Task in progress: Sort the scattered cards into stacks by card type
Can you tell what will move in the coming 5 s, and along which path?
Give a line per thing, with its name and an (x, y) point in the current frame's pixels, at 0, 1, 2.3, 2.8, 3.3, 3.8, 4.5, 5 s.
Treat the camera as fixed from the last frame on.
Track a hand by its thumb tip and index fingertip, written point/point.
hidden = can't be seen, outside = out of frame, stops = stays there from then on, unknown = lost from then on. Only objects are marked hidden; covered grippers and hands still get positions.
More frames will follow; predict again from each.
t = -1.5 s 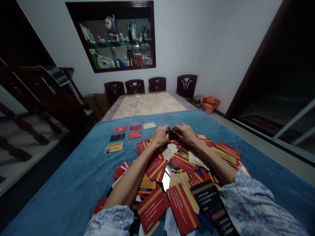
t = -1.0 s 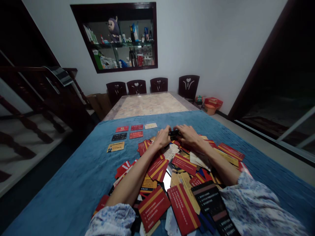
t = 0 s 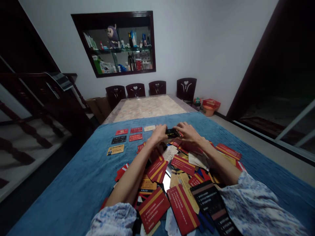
black card: (172, 132) (153, 131) (153, 132) (151, 134) stops
left hand: (165, 136)/(166, 131) (147, 138)/(149, 134) (143, 139)/(147, 136) (147, 137)/(151, 135) (176, 142)/(174, 142) (180, 145)/(176, 144) (174, 147)/(173, 148) (168, 138)/(171, 138)
right hand: (177, 137)/(172, 128) (158, 137)/(157, 132) (159, 135)/(157, 133) (172, 134)/(168, 133) (181, 141)/(175, 139) (184, 142)/(177, 141) (182, 142)/(175, 141) (181, 136)/(177, 138)

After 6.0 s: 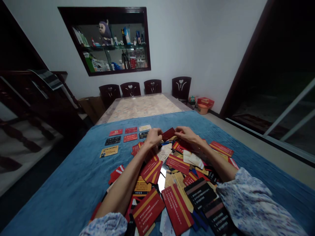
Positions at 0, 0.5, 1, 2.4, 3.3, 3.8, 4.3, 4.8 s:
red card with white text: (168, 134) (172, 133) (169, 135) (165, 132) (142, 137) (131, 137) (130, 139) (129, 139)
left hand: (160, 136)/(163, 136) (159, 133)/(165, 133) (164, 136)/(167, 133) (163, 138)/(161, 130) (138, 143)/(140, 136) (126, 143)/(129, 138) (124, 144)/(126, 142) (124, 144)/(128, 141)
right hand: (174, 133)/(175, 135) (174, 128)/(169, 127) (170, 132)/(167, 129) (171, 136)/(167, 127) (150, 140)/(148, 133) (139, 141)/(138, 136) (137, 141)/(136, 138) (138, 140)/(136, 138)

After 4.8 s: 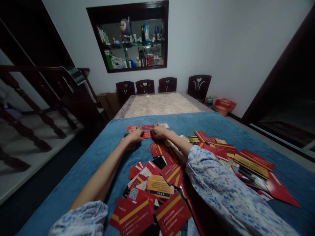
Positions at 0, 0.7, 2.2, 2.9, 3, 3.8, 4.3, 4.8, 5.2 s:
dark red card with white text: hidden hidden hidden hidden hidden (153, 145) (152, 145) (152, 141) (153, 139)
left hand: (141, 140)/(144, 137) (145, 140)/(147, 136) (160, 151)/(156, 150) (156, 154)/(156, 153) (155, 153)/(155, 154) (145, 146)/(149, 147) (144, 145)/(151, 144) (146, 142)/(150, 139) (147, 146)/(152, 135)
right hand: (155, 137)/(152, 135) (157, 136)/(154, 134) (160, 146)/(158, 146) (158, 150)/(154, 150) (156, 150)/(153, 150) (160, 143)/(154, 140) (159, 147)/(152, 139) (157, 147)/(154, 135) (158, 144)/(156, 132)

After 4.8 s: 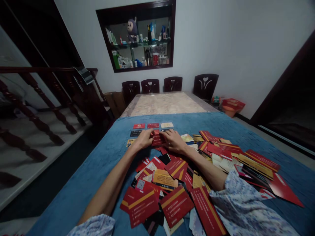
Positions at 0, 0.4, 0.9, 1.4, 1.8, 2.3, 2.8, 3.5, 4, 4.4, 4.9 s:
dark red card with white text: (157, 138) (158, 136) (155, 129) (153, 123) stops
left hand: (152, 138)/(155, 136) (153, 142)/(157, 132) (151, 134)/(153, 128) (149, 128)/(150, 124) (147, 128)/(149, 127) (147, 130)/(148, 129) (146, 129)/(149, 128) (148, 129)/(150, 127) (153, 138)/(156, 136) (158, 147)/(161, 147) (158, 149)/(162, 149)
right hand: (162, 144)/(159, 133) (163, 141)/(161, 130) (163, 133)/(160, 126) (159, 127)/(158, 124) (158, 128)/(156, 125) (158, 127)/(157, 126) (157, 127)/(156, 126) (157, 127)/(156, 124) (164, 133)/(158, 133) (167, 142)/(160, 141) (169, 145)/(164, 144)

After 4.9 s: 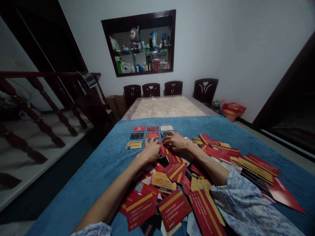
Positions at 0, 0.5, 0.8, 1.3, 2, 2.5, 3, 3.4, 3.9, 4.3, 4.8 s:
dark red card with white text: (164, 151) (164, 151) (164, 151) (164, 151) (163, 150) (161, 145) (160, 144) (160, 143) (159, 141) (159, 139) (158, 138)
left hand: (157, 152)/(161, 152) (162, 150)/(161, 154) (164, 152)/(161, 155) (166, 155)/(160, 156) (161, 156)/(160, 156) (155, 148)/(158, 151) (153, 148)/(159, 148) (154, 146)/(159, 140) (154, 146)/(157, 138) (154, 144)/(157, 137) (152, 143)/(155, 138)
right hand: (168, 148)/(163, 147) (164, 149)/(163, 147) (165, 148)/(164, 148) (165, 152)/(162, 148) (164, 152)/(162, 149) (167, 145)/(161, 143) (167, 145)/(160, 139) (168, 146)/(159, 139) (165, 145)/(160, 135) (163, 144)/(161, 134) (162, 143)/(161, 135)

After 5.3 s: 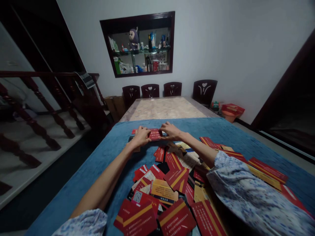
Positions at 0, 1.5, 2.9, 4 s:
left hand: (150, 140)/(152, 135) (146, 135)/(148, 134) (148, 142)/(151, 140) (158, 156)/(157, 160)
right hand: (160, 139)/(160, 135) (158, 133)/(157, 132) (164, 139)/(160, 139) (164, 152)/(158, 153)

